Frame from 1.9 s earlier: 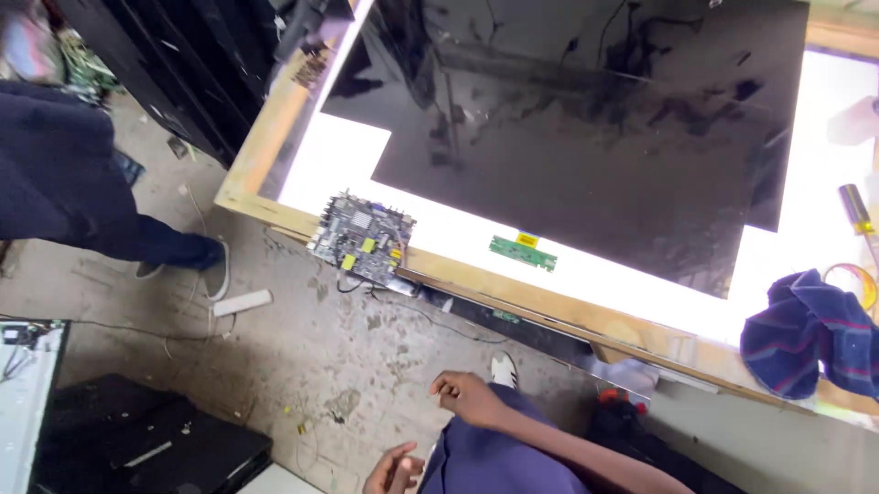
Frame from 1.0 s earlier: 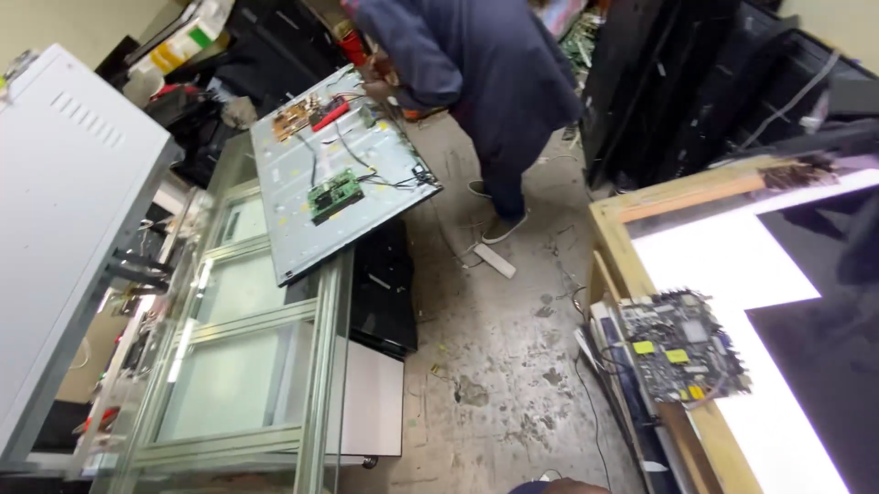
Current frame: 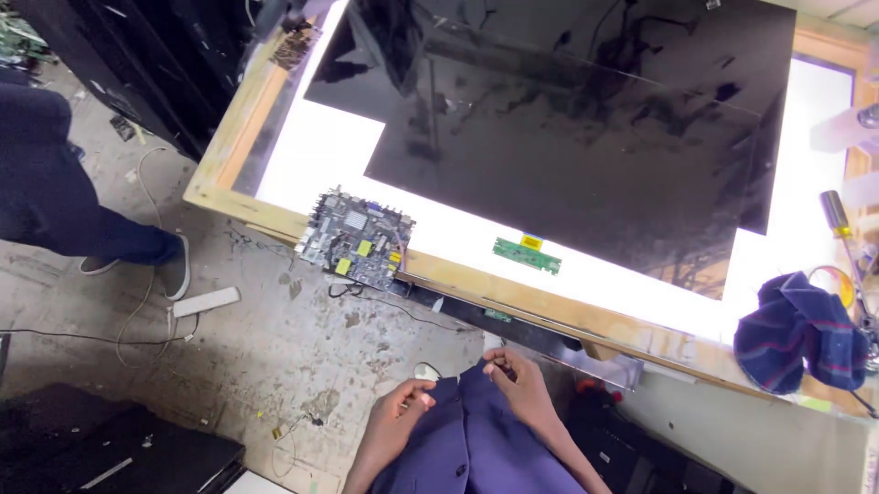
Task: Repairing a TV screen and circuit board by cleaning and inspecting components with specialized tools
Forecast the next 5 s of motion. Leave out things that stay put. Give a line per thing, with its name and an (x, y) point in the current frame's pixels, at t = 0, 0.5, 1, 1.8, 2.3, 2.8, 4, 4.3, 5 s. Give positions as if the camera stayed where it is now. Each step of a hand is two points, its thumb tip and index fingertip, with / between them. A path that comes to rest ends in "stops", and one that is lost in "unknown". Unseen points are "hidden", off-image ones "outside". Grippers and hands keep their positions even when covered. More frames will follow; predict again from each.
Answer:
left hand: (424, 398)/(434, 388) (481, 344)/(487, 337) (508, 330)/(511, 325) (516, 327)/(517, 323) (512, 329)/(516, 325) (510, 328)/(514, 322) (380, 340)/(381, 329) (361, 316)/(350, 286) (349, 297)/(360, 304)
right hand: (490, 368)/(484, 361) (528, 324)/(521, 320) (550, 302)/(542, 299) (555, 296)/(546, 295) (558, 265)/(553, 245) (556, 266)/(552, 246) (469, 357)/(468, 344) (455, 370)/(455, 358) (423, 347)/(421, 340)

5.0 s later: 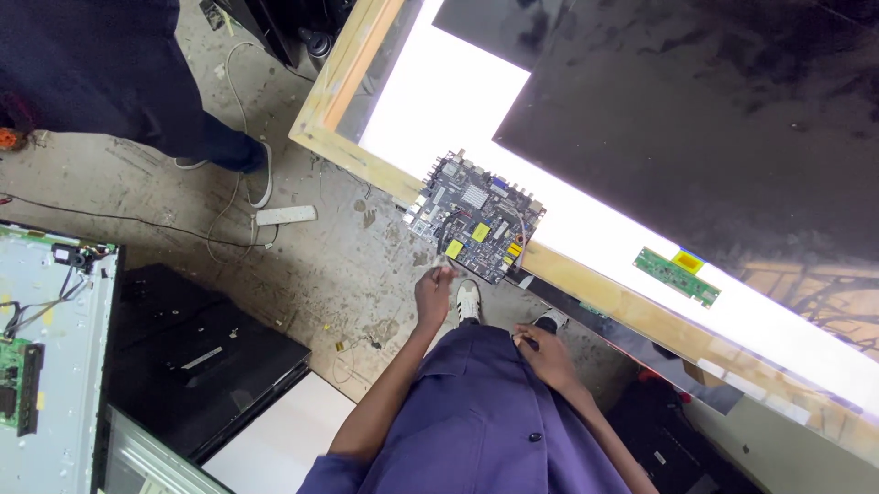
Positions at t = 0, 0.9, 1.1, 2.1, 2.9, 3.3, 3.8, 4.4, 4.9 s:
black display cable with white connector: (441, 257) (550, 307) (552, 303) (605, 295) (603, 292) (590, 291) stops
left hand: (444, 267)/(453, 274) (533, 297)/(545, 311) (533, 294)/(544, 311) (663, 286)/(659, 280) (665, 309)/(648, 311) (660, 286)/(667, 279) stops
right hand: (516, 340)/(513, 328) (626, 316)/(608, 318) (597, 331)/(582, 334) (641, 315)/(628, 320) (653, 318)/(643, 325) (646, 317)/(638, 323) (649, 314)/(638, 320) stops

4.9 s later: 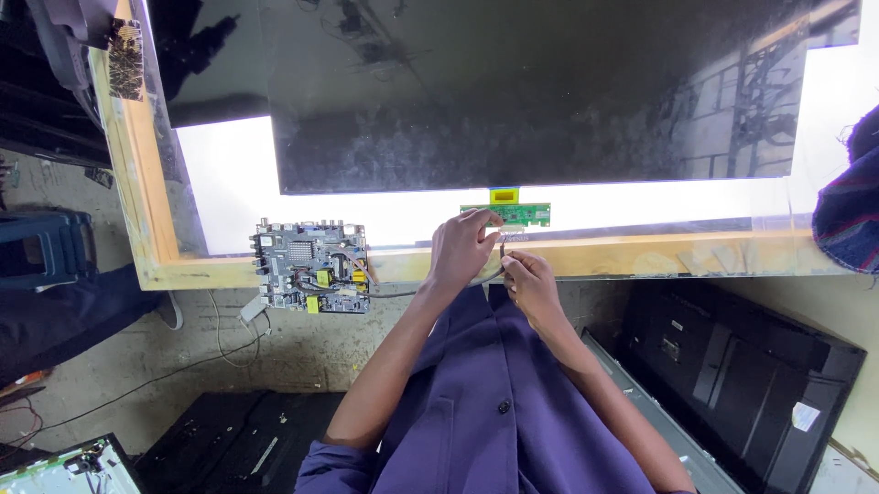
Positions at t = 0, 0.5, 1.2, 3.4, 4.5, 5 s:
black display cable with white connector: (411, 292) (411, 292) (410, 292) (434, 274) (415, 282) (413, 282)
left hand: (499, 236)/(500, 225) (500, 237)/(500, 225) (500, 236)/(500, 225) (499, 219)/(510, 207) (502, 226)/(500, 218) (503, 225)/(506, 215)
right hand: (503, 259)/(499, 272) (503, 260)/(499, 273) (504, 260)/(499, 272) (541, 235)/(541, 234) (526, 225)/(520, 216) (527, 225)/(517, 217)

